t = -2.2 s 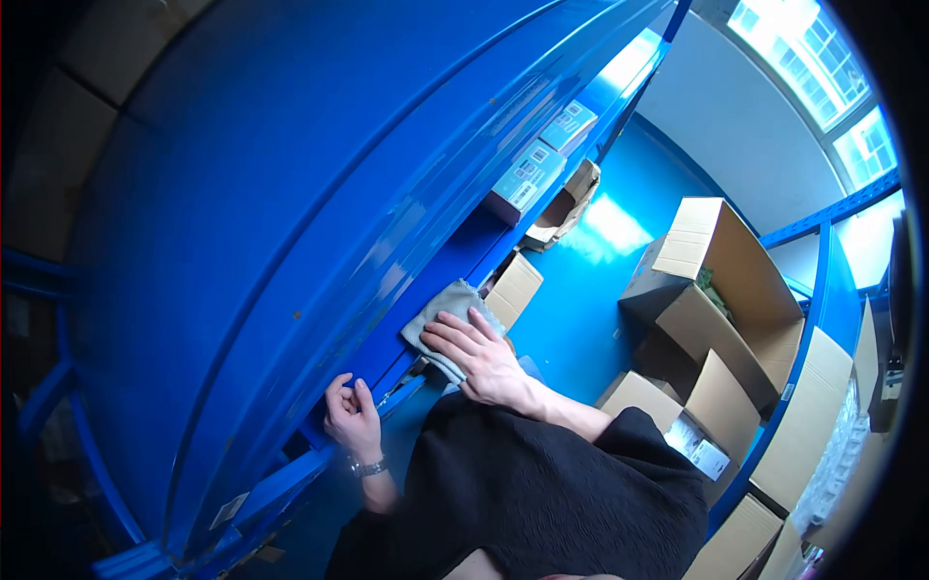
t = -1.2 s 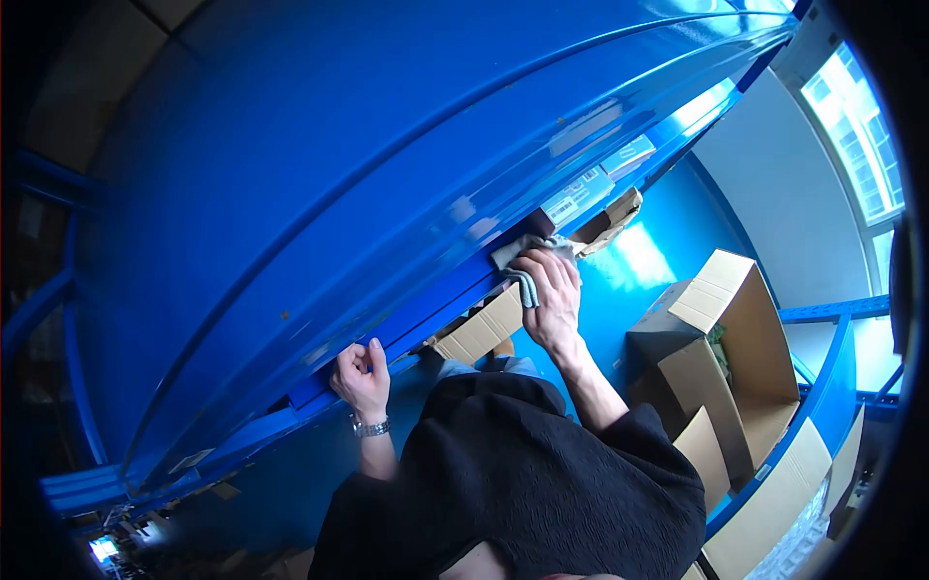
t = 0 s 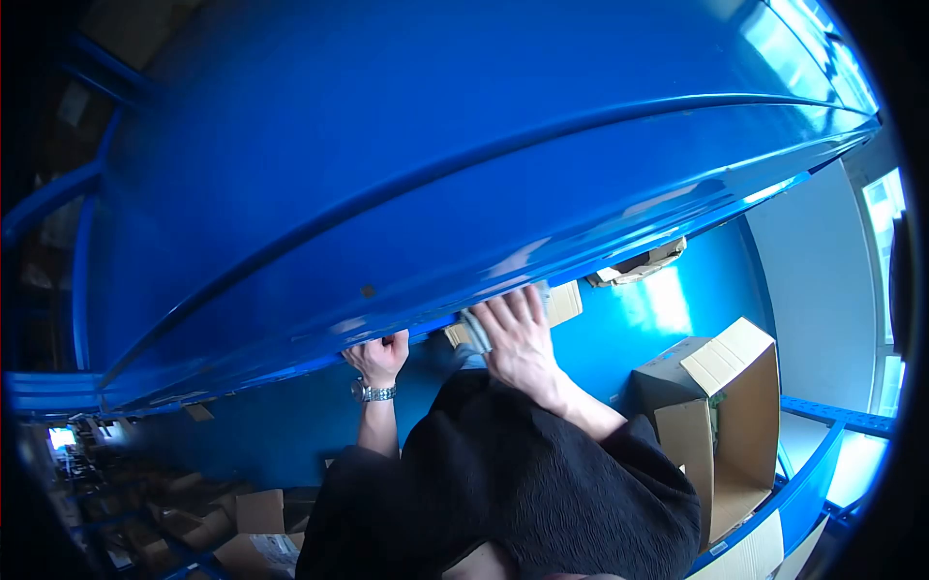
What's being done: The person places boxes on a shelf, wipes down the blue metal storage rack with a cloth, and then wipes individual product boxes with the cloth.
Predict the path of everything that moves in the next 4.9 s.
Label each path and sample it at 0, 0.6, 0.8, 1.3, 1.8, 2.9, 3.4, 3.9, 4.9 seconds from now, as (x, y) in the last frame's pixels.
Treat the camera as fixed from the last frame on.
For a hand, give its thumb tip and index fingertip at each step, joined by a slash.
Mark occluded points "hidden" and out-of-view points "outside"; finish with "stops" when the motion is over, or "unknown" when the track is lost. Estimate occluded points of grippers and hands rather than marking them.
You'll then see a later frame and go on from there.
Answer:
gray cleaning cloth: (493, 319) (500, 319) (537, 299) (480, 302) (393, 315) (328, 366) (325, 370) (302, 360) (312, 377)
left hand: (394, 317)/(385, 315) (395, 317)/(385, 311) (396, 321)/(384, 318) (392, 323)/(391, 330) (347, 350)/(349, 347) (311, 386)/(305, 376) (309, 384)/(308, 379) (305, 374)/(311, 379) (299, 370)/(315, 388)
right hand: (483, 336)/(473, 285) (498, 326)/(489, 286) (520, 304)/(518, 278) (461, 324)/(450, 291) (384, 356)/(359, 318) (335, 396)/(300, 360) (329, 379)/(314, 351) (305, 361)/(299, 345) (312, 385)/(294, 355)

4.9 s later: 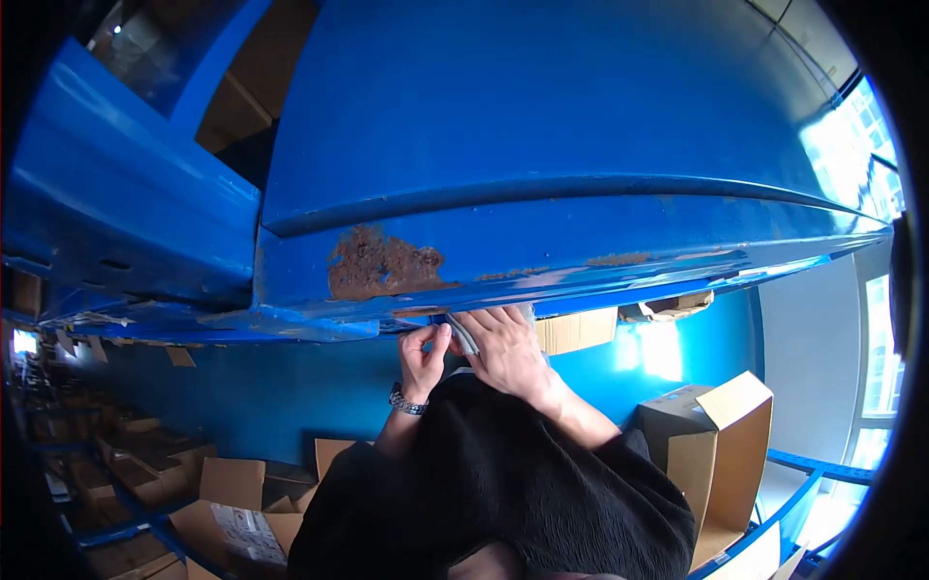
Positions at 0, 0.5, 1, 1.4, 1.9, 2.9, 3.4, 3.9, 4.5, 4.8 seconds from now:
gray cleaning cloth: (472, 333) (454, 302) (465, 306) (474, 322) (479, 311) (490, 289) (517, 308) (556, 273) (635, 291) (669, 288)
left hand: (446, 324)/(452, 350) (442, 321)/(457, 351) (451, 327)/(461, 350) (456, 322)/(462, 345) (460, 321)/(468, 347) (462, 342)/(461, 336) (501, 349)/(475, 324) (539, 339)/(510, 309) (576, 329)/(544, 302) (597, 327)/(578, 298)
right hand: (466, 344)/(456, 304) (455, 303)/(450, 273) (462, 317)/(454, 281) (469, 337)/(459, 297) (480, 294)/(476, 273) (479, 334)/(453, 293) (512, 340)/(484, 308) (540, 310)/(520, 275) (621, 326)/(610, 281) (648, 314)/(646, 267)

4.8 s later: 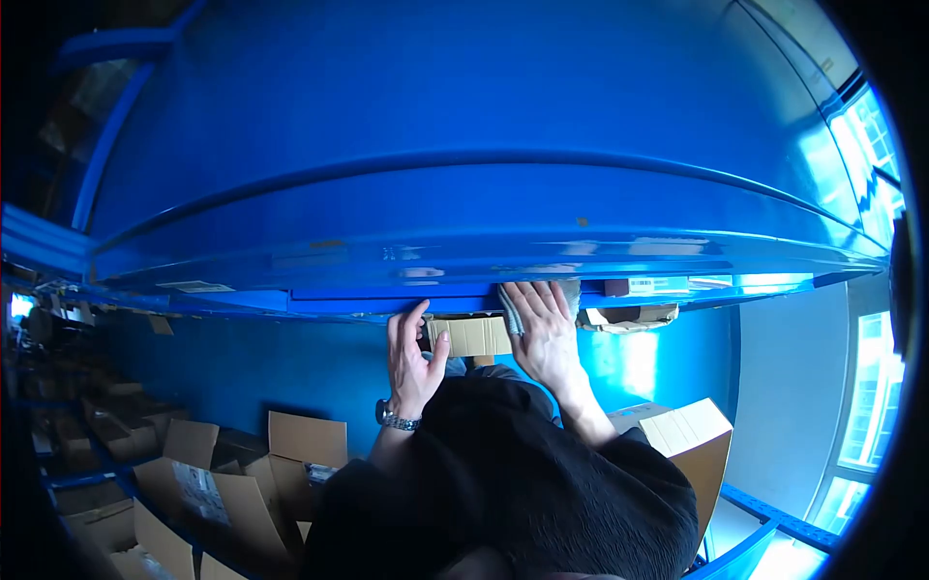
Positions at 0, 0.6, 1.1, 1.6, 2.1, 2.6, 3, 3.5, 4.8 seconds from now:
gray cleaning cloth: (539, 303) (460, 317) (526, 313) (531, 309) (492, 309) hidden hidden hidden (509, 311)
right hand: (511, 329)/(506, 277) (449, 334)/(434, 288) (505, 334)/(498, 283) (528, 314)/(526, 266) (492, 308)/(490, 268) (521, 268)/(518, 257) (465, 287)/(464, 271) (502, 301)/(500, 278) (490, 334)/(474, 291)

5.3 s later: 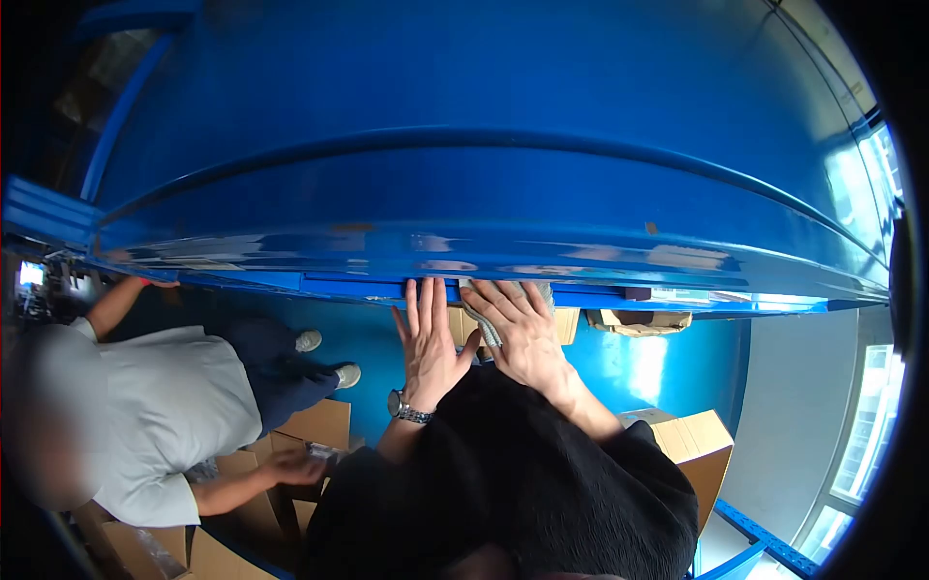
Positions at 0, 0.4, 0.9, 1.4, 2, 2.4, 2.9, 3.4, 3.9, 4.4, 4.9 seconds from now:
gray cleaning cloth: (504, 307) (535, 304) (541, 301) (518, 298) (572, 330) (570, 320) (476, 362) (442, 394) (471, 393) (481, 358) (494, 403)
teal and pink Super Mini box: (653, 294) (653, 294) (653, 294) (674, 254) (617, 282) (464, 381) (434, 365) (425, 372) (448, 369) (471, 366) (481, 341)
left hand: (477, 334)/(437, 280) (483, 333)/(443, 281) (511, 319)/(488, 269) (668, 277)/(640, 240) (570, 308)/(576, 278) (431, 424)/(450, 362) (416, 407)/(432, 366) (371, 368)/(409, 340) (390, 359)/(432, 335) (409, 353)/(452, 328) (424, 334)/(473, 304)
right hand: (486, 331)/(470, 289) (521, 330)/(508, 290) (520, 336)/(511, 295) (507, 343)/(497, 303) (536, 339)/(532, 308) (550, 318)/(552, 295) (483, 377)/(463, 338) (462, 440)/(421, 403) (486, 443)/(445, 400) (486, 415)/(451, 365) (499, 447)/(455, 415)

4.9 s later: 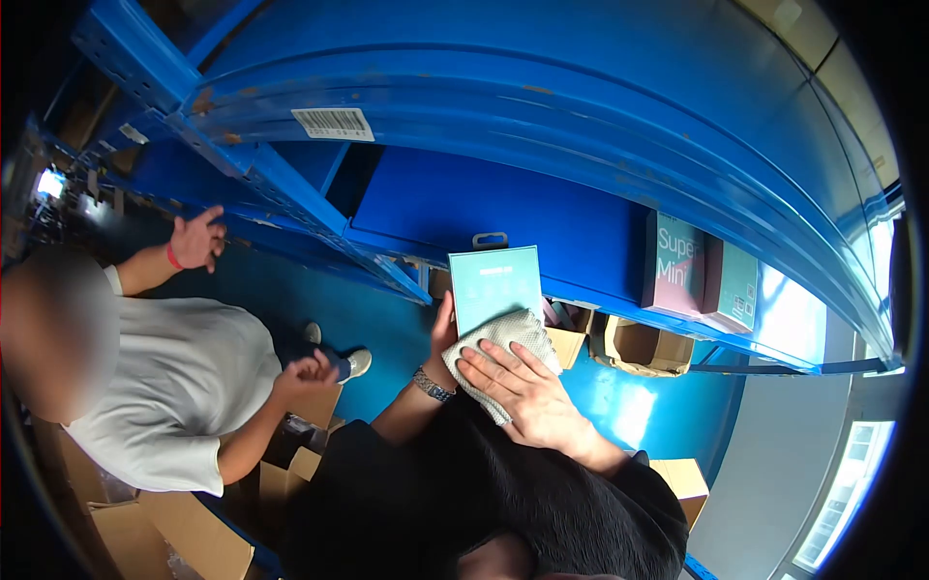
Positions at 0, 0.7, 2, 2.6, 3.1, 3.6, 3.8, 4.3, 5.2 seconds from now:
gray cleaning cloth: (502, 360) (526, 294) (500, 352) (511, 334) (507, 342) (503, 350) (504, 360) (531, 337) (496, 332)
teal and pink Super Mini box: (498, 309) (510, 329) (491, 295) (487, 313) (475, 320) (459, 304) (453, 303) (463, 298) (480, 339)
left hand: (447, 292)/(495, 277) (464, 303)/(506, 289) (437, 283)/(490, 264) (432, 297)/(476, 275) (429, 335)/(469, 293) (426, 323)/(465, 267) (418, 320)/(458, 260) (417, 303)/(446, 280) (459, 314)/(487, 301)
right hand: (497, 407)/(464, 362) (515, 352)/(489, 290) (500, 403)/(466, 354) (507, 386)/(481, 331) unknown

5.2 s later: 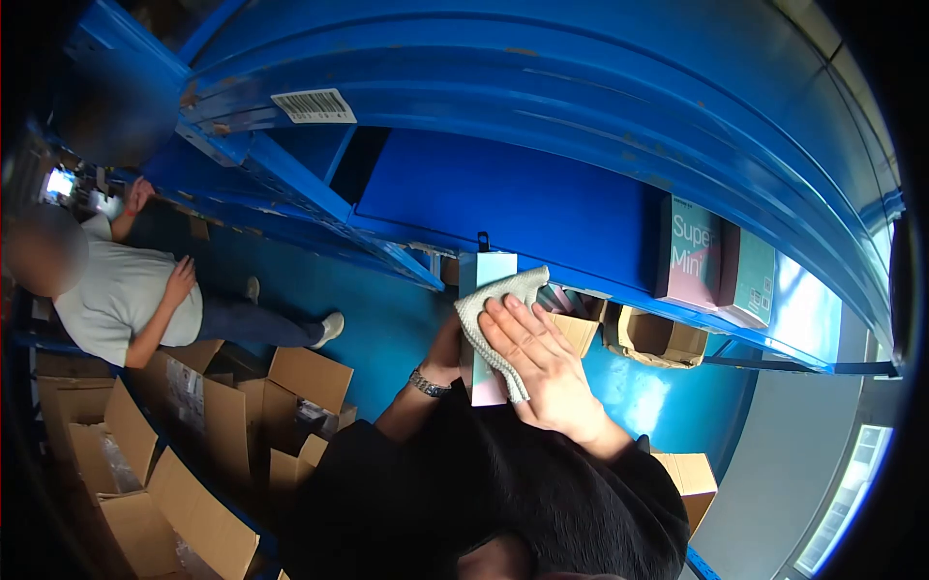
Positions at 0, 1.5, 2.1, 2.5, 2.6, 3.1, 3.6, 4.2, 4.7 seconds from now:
gray cleaning cloth: (501, 322) (392, 330) (345, 374) (316, 357) (315, 362) (350, 376) (429, 371) (456, 362) (488, 347)
teal and pink Super Mini box: (488, 328) (416, 341) (374, 322) (384, 345) (383, 346) (383, 346) (435, 356) (482, 357) (465, 368)
left hand: (467, 302)/(496, 288) (419, 367)/(413, 313) (343, 330)/(382, 310) (355, 337)/(384, 320) (353, 338)/(378, 317) (340, 341)/(387, 317) (372, 340)/(424, 316) (438, 337)/(471, 321) (405, 346)/(456, 316)
right hand: (508, 379)/(484, 317) (414, 378)/(369, 332) (375, 408)/(330, 377) (343, 399)/(305, 362) (340, 406)/(304, 367) (365, 425)/(333, 390) (432, 428)/(401, 379) (449, 419)/(423, 362) (491, 396)/(473, 338)

